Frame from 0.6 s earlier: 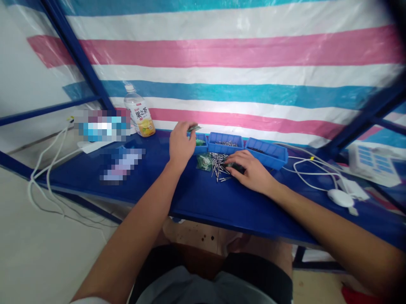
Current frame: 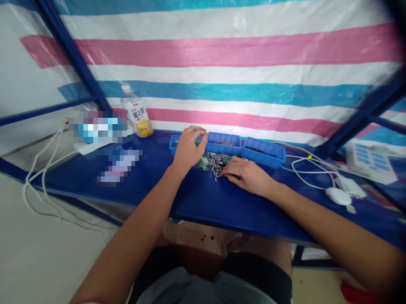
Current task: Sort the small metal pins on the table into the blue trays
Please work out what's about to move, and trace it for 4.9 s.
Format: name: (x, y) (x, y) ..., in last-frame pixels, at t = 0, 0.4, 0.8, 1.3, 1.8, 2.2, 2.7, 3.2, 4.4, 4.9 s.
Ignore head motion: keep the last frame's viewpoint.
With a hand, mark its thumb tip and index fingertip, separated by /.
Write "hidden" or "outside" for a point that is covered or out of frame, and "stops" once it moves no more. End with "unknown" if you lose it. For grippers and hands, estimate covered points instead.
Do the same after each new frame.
left hand: (206, 136)/(209, 137) (226, 150)/(231, 149) (229, 155)/(236, 151) (230, 155)/(224, 148) (230, 158)/(229, 147) (232, 155)/(232, 148) (231, 158)/(233, 152) (229, 158)/(225, 151) (231, 156)/(231, 149) (229, 158)/(233, 155)
right hand: (227, 176)/(220, 178) (233, 162)/(228, 160) (236, 159)/(233, 158) (237, 155)/(235, 153) (234, 161)/(233, 157) (238, 161)/(232, 150) (233, 161)/(231, 157) (235, 159)/(231, 149) (236, 164)/(231, 152) (232, 162)/(232, 159)

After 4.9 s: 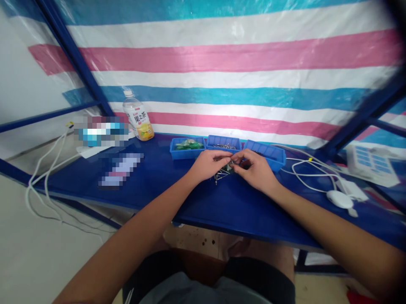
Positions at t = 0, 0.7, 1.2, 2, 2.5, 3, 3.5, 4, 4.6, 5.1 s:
left hand: (230, 161)/(233, 158) (231, 162)/(225, 158) (232, 161)/(226, 153) (223, 153)/(223, 151) (217, 141)/(212, 155) (218, 141)/(213, 155) (220, 143)/(216, 157) (227, 159)/(230, 153) (224, 156)/(222, 151) (229, 162)/(229, 153)
right hand: (233, 165)/(232, 162) (233, 161)/(232, 159) (231, 164)/(229, 164) (231, 151)/(231, 158) (223, 169)/(228, 172) (221, 184)/(210, 186) (224, 177)/(219, 180) (236, 155)/(240, 152) (234, 157)/(235, 155) (234, 160)/(232, 157)

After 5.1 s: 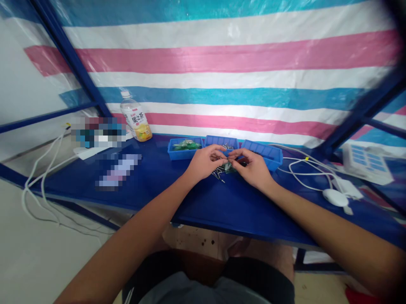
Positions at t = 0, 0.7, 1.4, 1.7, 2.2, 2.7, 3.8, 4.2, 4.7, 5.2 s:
left hand: (227, 162)/(227, 153) (228, 158)/(228, 151) (224, 156)/(226, 152) (222, 158)/(222, 156) (224, 161)/(222, 153) (225, 159)/(223, 147) (213, 151)/(222, 141) (214, 154)/(223, 143) (215, 155)/(224, 145) (217, 153)/(224, 147)
right hand: (231, 160)/(229, 157) (232, 165)/(229, 153) (228, 164)/(225, 158) (229, 162)/(226, 160) (232, 161)/(226, 159) (228, 166)/(226, 167) (219, 180)/(212, 174) (221, 181)/(209, 179) (223, 174)/(221, 179) (230, 165)/(226, 160)

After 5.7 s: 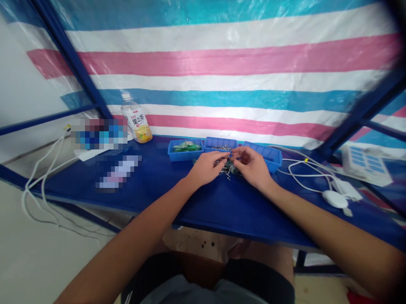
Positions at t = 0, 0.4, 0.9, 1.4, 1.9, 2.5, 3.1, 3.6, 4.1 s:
left hand: (225, 161)/(232, 155) (224, 160)/(226, 157) (225, 160)/(223, 158) (228, 162)/(226, 153) (229, 163)/(232, 159) (223, 161)/(220, 155) (226, 161)/(222, 155) (227, 159)/(222, 152) (221, 151)/(218, 143)
right hand: (232, 160)/(232, 154) (228, 162)/(230, 156) (231, 162)/(229, 157) (232, 167)/(230, 157) (232, 163)/(231, 162) (230, 164)/(226, 161) (231, 164)/(229, 161) (227, 166)/(225, 167) (228, 152)/(231, 161)

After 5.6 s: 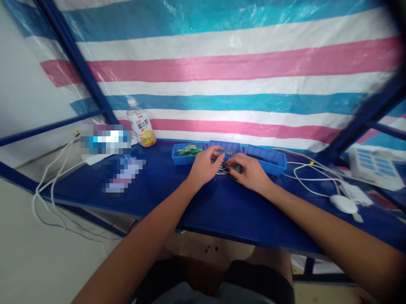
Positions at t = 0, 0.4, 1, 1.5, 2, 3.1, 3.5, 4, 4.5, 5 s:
left hand: (224, 156)/(225, 151) (225, 160)/(231, 158) (227, 162)/(223, 158) (230, 164)/(224, 157) (228, 165)/(235, 160) (229, 163)/(227, 158) (233, 165)/(226, 149) (224, 163)/(223, 158) (223, 161)/(223, 156) (226, 163)/(226, 156)
right hand: (231, 168)/(225, 167) (232, 164)/(230, 164) (234, 164)/(232, 160) (234, 168)/(230, 159) (234, 165)/(232, 163) (234, 168)/(230, 168) (236, 156)/(235, 160) (234, 153)/(237, 162) (235, 172)/(235, 170) (241, 163)/(241, 166)

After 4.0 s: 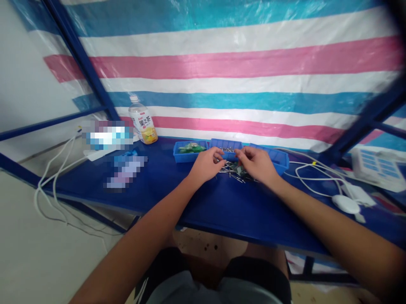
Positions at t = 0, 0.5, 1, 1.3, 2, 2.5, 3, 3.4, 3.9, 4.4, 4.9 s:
small green plastic bag: (239, 170) (240, 169) (244, 164) (233, 159) (234, 160) (234, 160) (234, 161) (235, 158) (227, 160) stops
left hand: (225, 162)/(224, 156) (224, 159)/(224, 154) (227, 161)/(228, 155) (234, 165)/(235, 156) (233, 162)/(230, 153) (234, 164)/(228, 152) (234, 166)/(232, 155) (234, 165)/(235, 155) (229, 161)/(230, 153) (232, 164)/(233, 154) (231, 163)/(231, 156)
right hand: (235, 151)/(238, 161) (236, 171)/(236, 168) (242, 162)/(242, 165) (243, 158)/(240, 159) (237, 160)/(240, 158) (238, 159)/(239, 161) (238, 160)/(240, 161) (236, 162)/(240, 158) (237, 160)/(234, 158) (236, 164)/(235, 162) (237, 164)/(236, 161)

